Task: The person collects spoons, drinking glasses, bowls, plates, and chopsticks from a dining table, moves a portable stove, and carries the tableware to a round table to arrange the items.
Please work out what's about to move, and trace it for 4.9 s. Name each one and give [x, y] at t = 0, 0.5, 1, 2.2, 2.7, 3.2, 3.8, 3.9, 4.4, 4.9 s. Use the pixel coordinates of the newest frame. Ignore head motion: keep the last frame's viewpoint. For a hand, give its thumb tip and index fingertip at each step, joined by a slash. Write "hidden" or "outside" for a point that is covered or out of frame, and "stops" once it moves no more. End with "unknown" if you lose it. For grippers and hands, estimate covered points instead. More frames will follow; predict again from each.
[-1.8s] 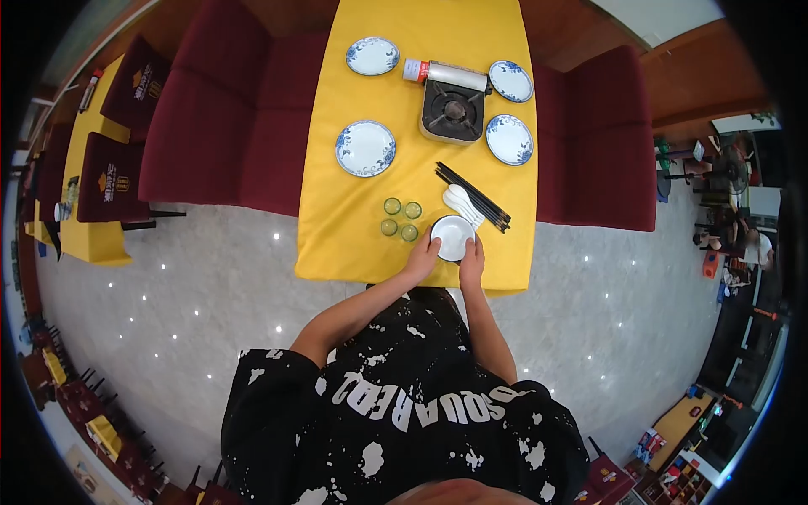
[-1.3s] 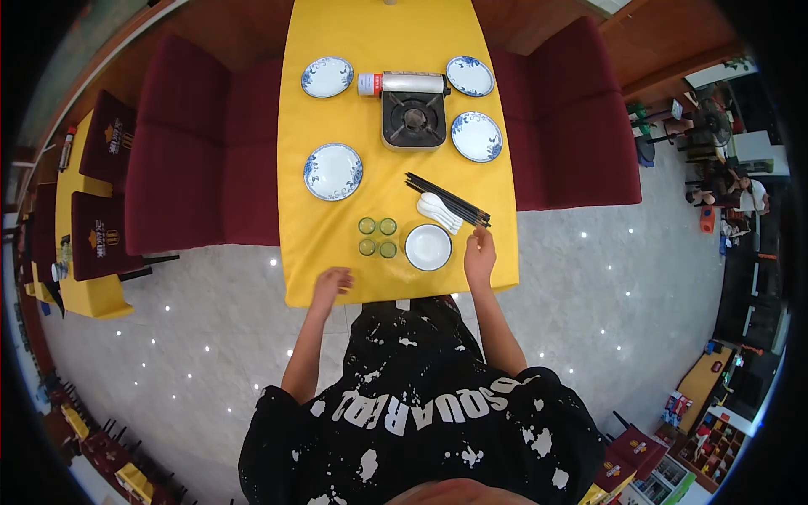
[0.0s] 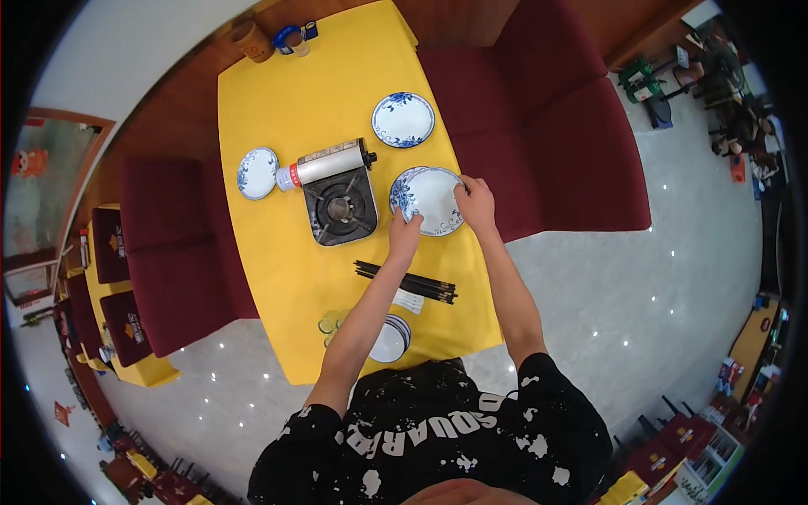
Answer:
blue-and-white floral plate: [425, 202] [419, 196] [422, 162] [367, 107] [241, 169] [247, 174] [224, 270] [233, 304] [296, 384] [314, 372]
left hand: [419, 215]/[411, 203] [416, 215]/[390, 208] [409, 174]/[393, 168] [347, 93]/[350, 103] [224, 163]/[233, 168] [231, 179]/[238, 184] [212, 281]/[218, 271] [221, 316]/[226, 305] [270, 381]/[277, 371] [291, 365]/[295, 352]
right hand: [460, 186]/[461, 176] [445, 182]/[447, 173] [453, 153]/[455, 142] [396, 100]/[396, 105] [256, 156]/[270, 159] [261, 158]/[277, 157] [230, 253]/[245, 249] [238, 289]/[253, 285] [314, 380]/[319, 368] [332, 375]/[335, 363]

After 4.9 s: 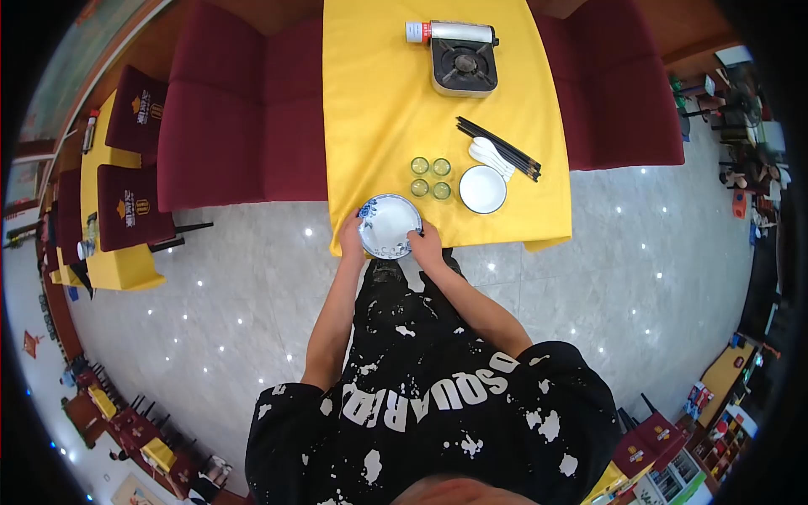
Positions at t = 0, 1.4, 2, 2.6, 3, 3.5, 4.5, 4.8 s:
blue-and-white floral plate: [389, 226] [415, 233] [555, 227] [543, 207] [546, 206] [544, 206] [558, 200] [552, 201]
left hand: [358, 217]/[361, 207] [371, 215]/[376, 208] [519, 211]/[516, 206] [512, 211]/[504, 203] [515, 208]/[510, 203] [513, 210]/[509, 206] [526, 201]/[523, 194] [519, 205]/[514, 196]
right hand: [411, 231]/[414, 221] [448, 250]/[449, 241] [569, 240]/[562, 234] [584, 211]/[581, 208] [576, 220]/[570, 227] [575, 220]/[576, 227] [574, 194]/[569, 191] [570, 194]/[566, 190]

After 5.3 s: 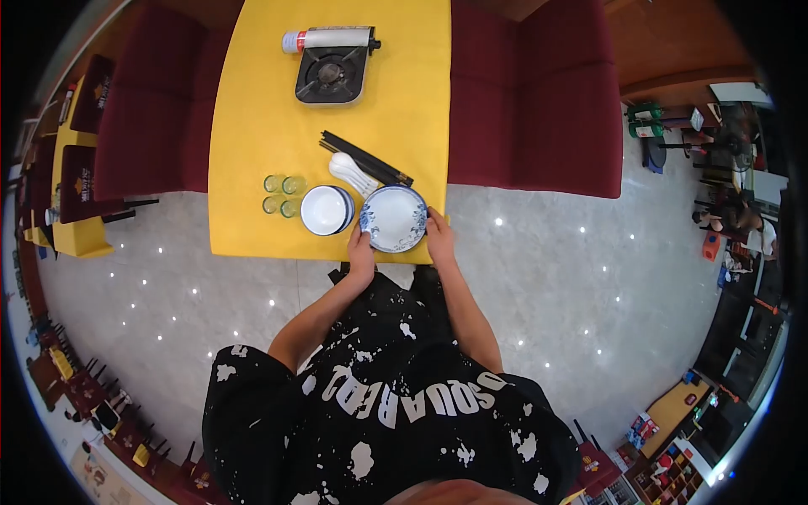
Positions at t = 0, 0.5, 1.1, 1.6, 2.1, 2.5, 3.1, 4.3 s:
portable gas stove with canister: [332, 68] [332, 68] [332, 68] [332, 68] [333, 68] [336, 64] outside outside
left hand: [367, 231]/[364, 217] [384, 257]/[375, 254] [459, 194]/[462, 191] [419, 137]/[408, 134] [338, 93]/[325, 106] [343, 93]/[326, 99] [350, 5]/[339, 11] outside
right hand: [428, 218]/[429, 209] [516, 218]/[512, 215] [525, 153]/[520, 154] [472, 94]/[467, 98] [366, 26]/[369, 24] [363, 21]/[362, 22] outside outside

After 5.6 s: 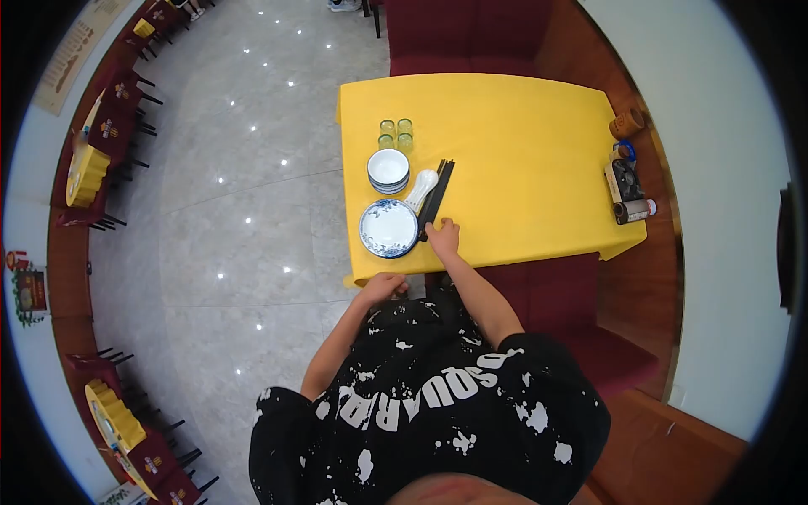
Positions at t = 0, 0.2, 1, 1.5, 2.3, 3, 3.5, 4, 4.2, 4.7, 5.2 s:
bunch of black chopsticks: [436, 199] [435, 194] [468, 190] [469, 186] [467, 191] [461, 202] [459, 203] [270, 263] [207, 302] [153, 372] [119, 388]
bunch of white ceramic spoons: [422, 189] [422, 189] [422, 189] [428, 184] [437, 185] [419, 204] [338, 248] [252, 296] [209, 341] [173, 395] [153, 429]
left hand: [403, 275]/[405, 287] [355, 296]/[363, 305] [404, 208]/[401, 212] [421, 201]/[411, 189] [425, 194]/[422, 190] [418, 225]/[420, 223] [352, 261]/[354, 250] [262, 308]/[265, 294] [217, 351]/[217, 337] [173, 394]/[174, 388] [150, 423]/[152, 423]
right hand: [428, 225]/[445, 220] [422, 212]/[445, 213] [456, 217]/[476, 210] [464, 219]/[480, 208] [466, 217]/[476, 210] [453, 211]/[465, 215] [451, 205]/[450, 207] [283, 286]/[285, 285] [215, 316]/[219, 316] [159, 376]/[163, 377] [123, 392]/[126, 391]

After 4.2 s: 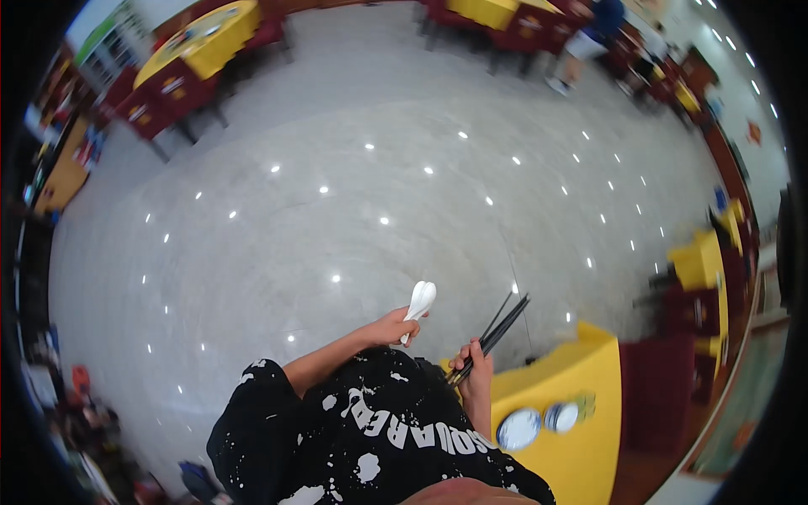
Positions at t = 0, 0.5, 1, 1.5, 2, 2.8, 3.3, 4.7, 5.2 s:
bunch of black chopsticks: [492, 337] [319, 154] [265, 60] [243, 34] [218, 23] [195, 35] [192, 33] stops
bunch of white ceramic spoons: [419, 304] [291, 186] [224, 119] [213, 48] [198, 46] [182, 40] [180, 39] [178, 53] [177, 51]
left hand: [416, 327]/[427, 317] [298, 196]/[304, 192] [232, 119]/[231, 121] [218, 50]/[219, 50] [203, 46]/[203, 47] [186, 39]/[186, 40] [184, 38]/[184, 40] [178, 54]/[176, 58] [176, 53]/[175, 55]
right hand: [474, 343]/[471, 343] [326, 181]/[326, 185] [267, 76]/[269, 79] [246, 46]/[248, 49] [219, 31]/[220, 33] [197, 42]/[200, 41] [195, 39]/[198, 36] [188, 46]/[190, 47] [183, 51]/[186, 52]

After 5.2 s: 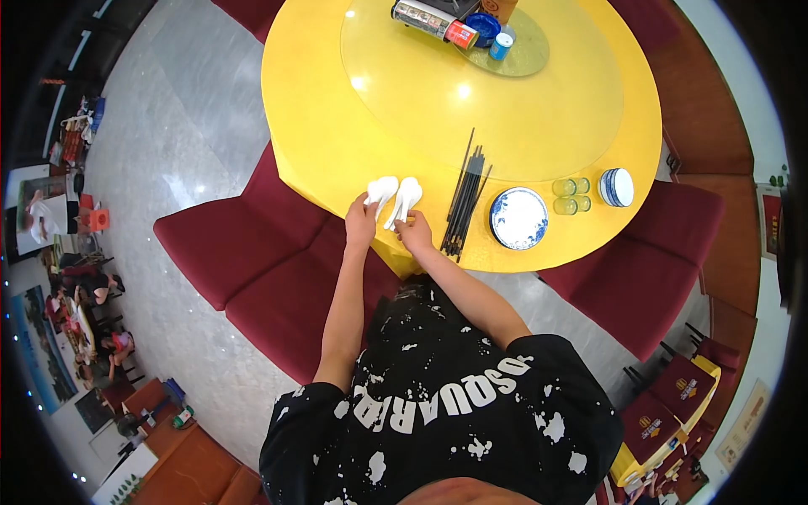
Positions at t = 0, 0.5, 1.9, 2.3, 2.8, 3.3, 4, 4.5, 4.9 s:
bunch of black chopsticks: [463, 208] [463, 208] [457, 206] [456, 204] [454, 206] [471, 206] [486, 209] [477, 217] [475, 216]
left hand: [373, 202]/[367, 196] [393, 208]/[383, 198] [378, 207]/[369, 204] [376, 210]/[368, 199] [372, 214]/[363, 201] [408, 229]/[404, 215] [440, 238]/[439, 228] [443, 260]/[449, 225] [446, 257]/[458, 228]
right hand: [396, 220]/[403, 216] [403, 226]/[405, 224] [445, 220]/[475, 212] [449, 216]/[476, 208] [441, 233]/[473, 221] [444, 239]/[476, 222] [452, 256]/[471, 216] [456, 261]/[467, 225] [458, 261]/[464, 229]

